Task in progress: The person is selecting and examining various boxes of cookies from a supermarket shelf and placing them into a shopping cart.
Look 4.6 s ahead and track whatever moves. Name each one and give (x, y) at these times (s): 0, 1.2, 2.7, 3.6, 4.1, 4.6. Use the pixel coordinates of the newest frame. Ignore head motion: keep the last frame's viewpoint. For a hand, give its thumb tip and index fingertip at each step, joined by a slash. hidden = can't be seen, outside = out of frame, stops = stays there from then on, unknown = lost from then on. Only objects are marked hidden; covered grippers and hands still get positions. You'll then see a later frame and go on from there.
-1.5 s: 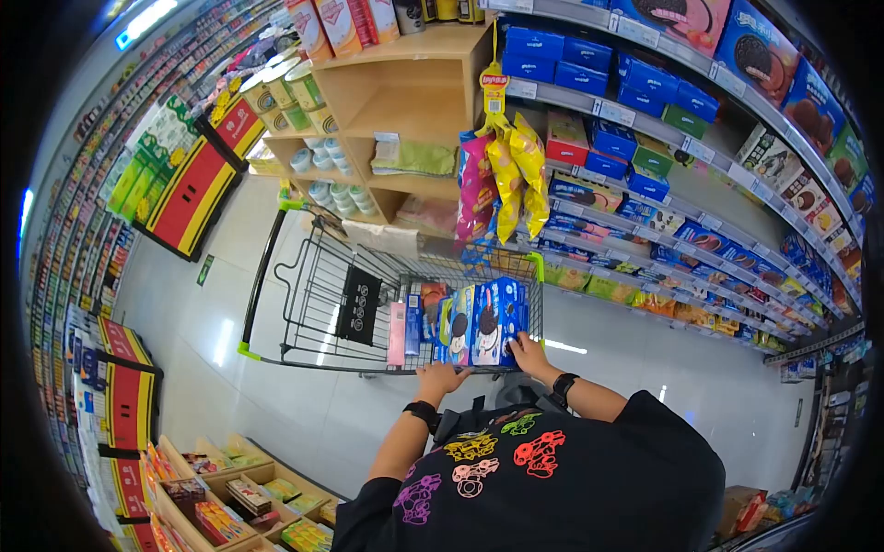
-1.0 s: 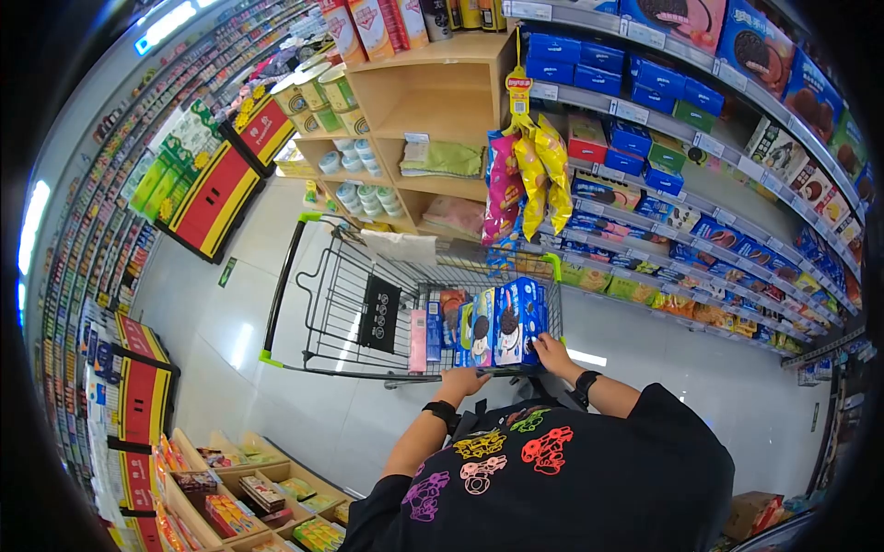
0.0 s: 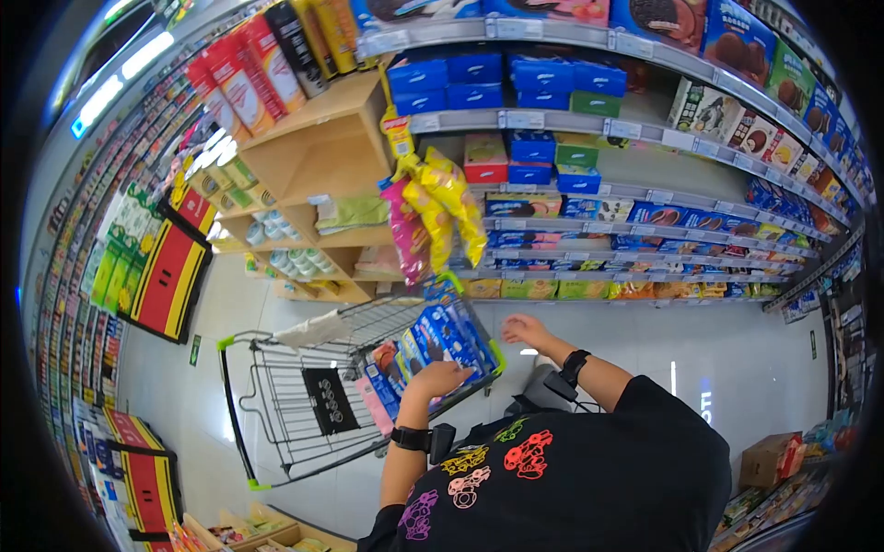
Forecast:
blue and yellow Oreo box: (579, 181) (587, 185) (416, 370) (415, 384) (405, 381) (405, 375)
left hand: (472, 375)/(460, 378) (566, 164)/(571, 169) (406, 385)/(398, 376) (391, 400)/(400, 389) (388, 398)/(403, 385) (408, 375)/(390, 377)
right hand: (508, 328)/(503, 322) (619, 172)/(608, 163) (419, 371)/(422, 377) (398, 384)/(404, 367) (407, 392)/(410, 372) (431, 370)/(424, 365)

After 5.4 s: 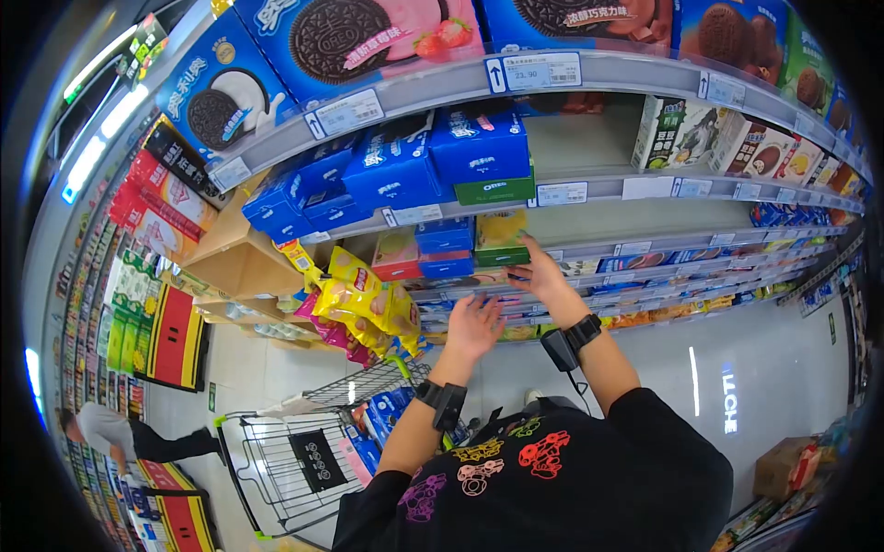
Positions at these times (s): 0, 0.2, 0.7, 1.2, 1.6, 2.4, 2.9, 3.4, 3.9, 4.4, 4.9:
small green and yellow Oreo box: (501, 237) (500, 239) (515, 247) (538, 304) (463, 363) (351, 448) (349, 439) (356, 444) (362, 439) (357, 427) (357, 427)
left hand: (472, 296)/(488, 293) (480, 273)/(494, 274) (490, 258)/(508, 254) (514, 356)/(517, 329) (441, 431)/(435, 402) (350, 470)/(356, 462) (338, 463)/(340, 456) (341, 463)/(347, 457) (353, 455)/(362, 450) (353, 440)/(355, 437) (417, 317)/(403, 297)
right hand: (525, 237)/(515, 244) (517, 236)/(511, 242) (535, 248)/(530, 254) (536, 333)/(531, 324) (451, 386)/(450, 376) (340, 452)/(345, 451) (338, 435)/(344, 435) (338, 437)/(350, 440) (342, 443)/(350, 431) (345, 435)/(346, 431) (481, 281)/(481, 269)

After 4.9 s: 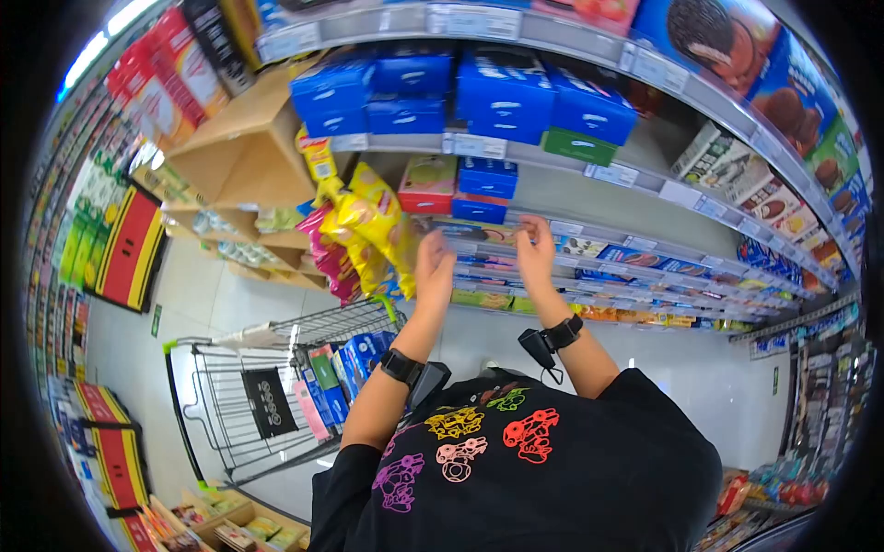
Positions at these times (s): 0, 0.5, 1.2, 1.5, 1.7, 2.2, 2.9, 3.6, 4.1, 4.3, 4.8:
blue original Oreo box: (488, 177) (487, 180) (541, 201) (530, 260) (490, 348) (380, 392) (305, 405) (304, 405) (315, 401) stops
left hand: (451, 253)/(438, 229) (494, 196)/(461, 169) (564, 257)/(544, 217) (524, 333)/(501, 301) (484, 414)/(457, 383) (372, 416)/(369, 404) (293, 410)/(302, 401) (300, 410)/(310, 405) (368, 407)/(362, 394) (456, 406)/(446, 391) (473, 296)/(475, 300)
right hand: (518, 232)/(520, 221) (518, 181)/(518, 170) (578, 210)/(572, 205) (577, 293)/(567, 282) (547, 376)/(541, 348) (404, 409)/(397, 380) (299, 403)/(298, 390) (301, 414)/(303, 391) (398, 433)/(391, 417) (485, 412)/(483, 400) (530, 322)/(521, 317)

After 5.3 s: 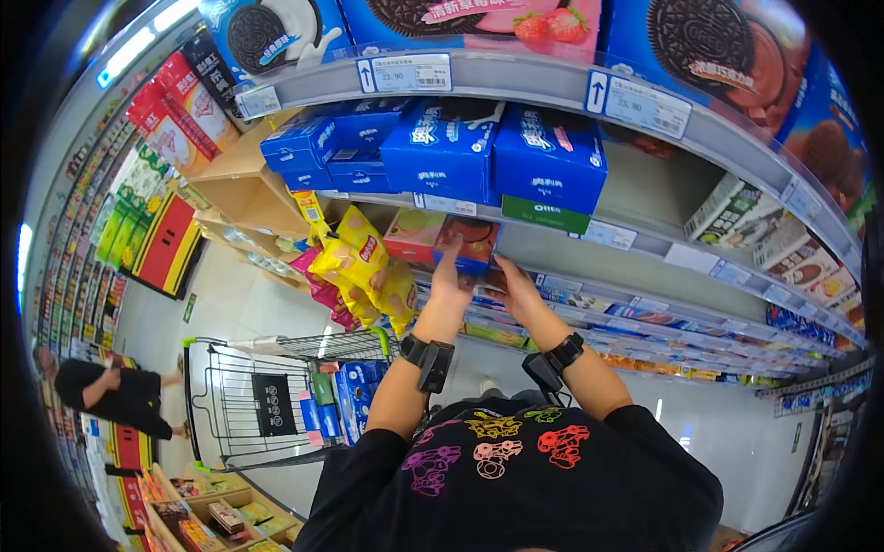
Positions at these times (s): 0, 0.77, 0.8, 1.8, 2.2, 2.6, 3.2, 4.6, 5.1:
blue and brown chocolate Oreo box: (466, 244) (515, 299) (514, 306) (351, 508) (314, 490) (300, 450) (289, 424) (308, 411) (308, 411)
left hand: (458, 240)/(461, 240) (504, 356)/(498, 340) (502, 367)/(497, 348) (356, 548)/(338, 528) (305, 500)/(303, 490) (277, 457)/(284, 446) (278, 425)/(286, 421) (423, 411)/(419, 392) (483, 298)/(480, 253)
right hand: (499, 256)/(489, 260) (555, 297)/(523, 296) (556, 306)/(523, 305) (348, 518)/(339, 523) (319, 514)/(296, 472) (294, 446)/(296, 433) (268, 419)/(269, 407) (495, 428)/(511, 410) (577, 290)/(627, 246)

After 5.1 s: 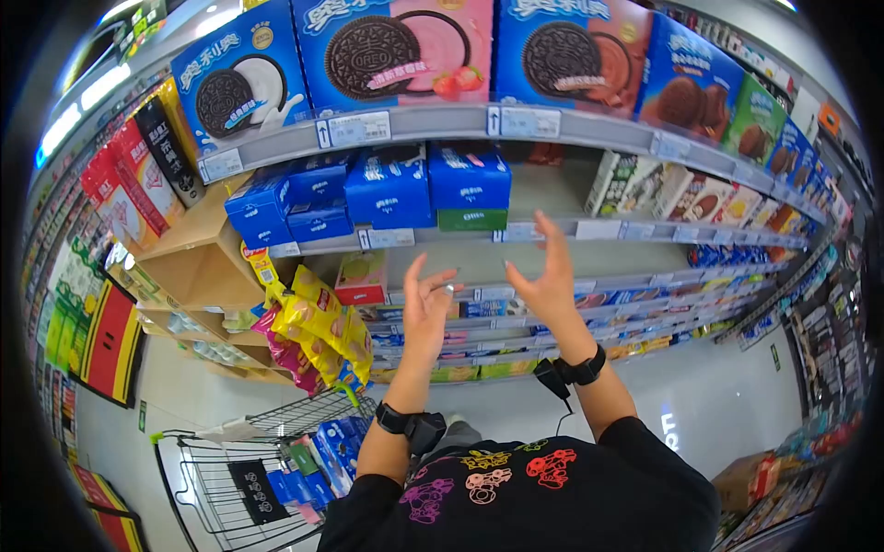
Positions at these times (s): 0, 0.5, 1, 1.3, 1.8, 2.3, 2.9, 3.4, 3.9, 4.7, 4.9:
blue and pink strawberry Oreo box: (470, 178) (470, 179) (521, 228) (517, 278) (444, 427) (386, 545) (317, 485) (310, 476) (284, 457) (295, 476) (287, 475)
left hand: (445, 289)/(432, 258) (439, 213)/(475, 206) (525, 252)/(503, 235) (556, 311)/(511, 278) (477, 485)/(427, 448) outside (305, 505)/(303, 503) (296, 487)/(308, 482) (266, 472)/(283, 469) (277, 486)/(302, 488) (283, 487)/(299, 484)
right hand: (513, 264)/(540, 219) (503, 205)/(503, 162) (584, 280)/(594, 273) (571, 338)/(587, 321) (478, 454)/(449, 427) outside (312, 478)/(313, 474) (296, 474)/(291, 462) (258, 460)/(260, 448) (278, 480)/(277, 465) (278, 479)/(275, 462)

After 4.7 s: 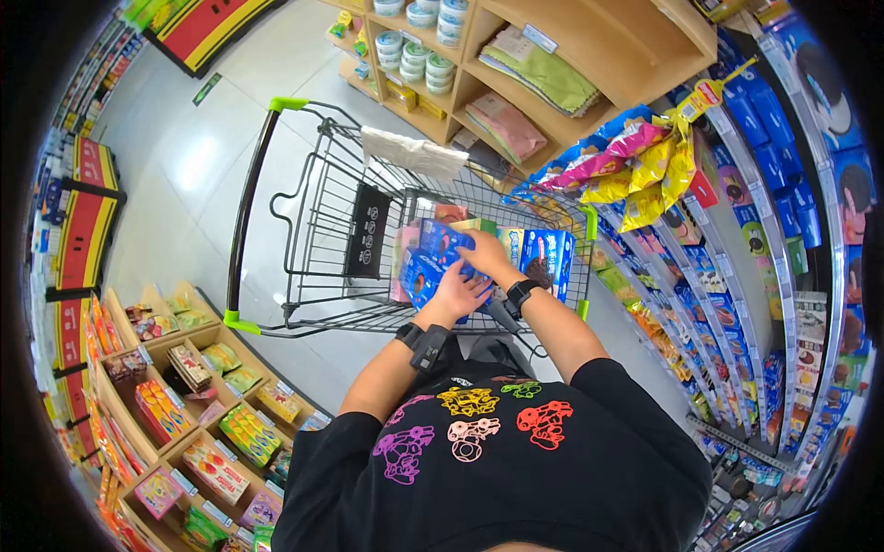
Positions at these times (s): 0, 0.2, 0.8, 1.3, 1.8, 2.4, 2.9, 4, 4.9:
large green and yellow Oreo box: (797, 255) (797, 255) (797, 255) (797, 255) (803, 242) (786, 305) (736, 335) (476, 333) (424, 288)
left hand: (460, 259)/(472, 273) (475, 267)/(480, 270) (681, 333)/(678, 322) (760, 290)/(758, 286) (794, 255)/(797, 256) (791, 305)/(789, 299) (741, 355)/(739, 323) (462, 331)/(467, 319) (420, 303)/(439, 297)
right hand: (458, 250)/(464, 233) (487, 258)/(496, 236) (688, 344)/(691, 336) (768, 319)/(786, 312) (800, 271)/(817, 259) (777, 352)/(784, 351) (746, 370)/(761, 348) (514, 332)/(498, 317) (439, 285)/(443, 267)

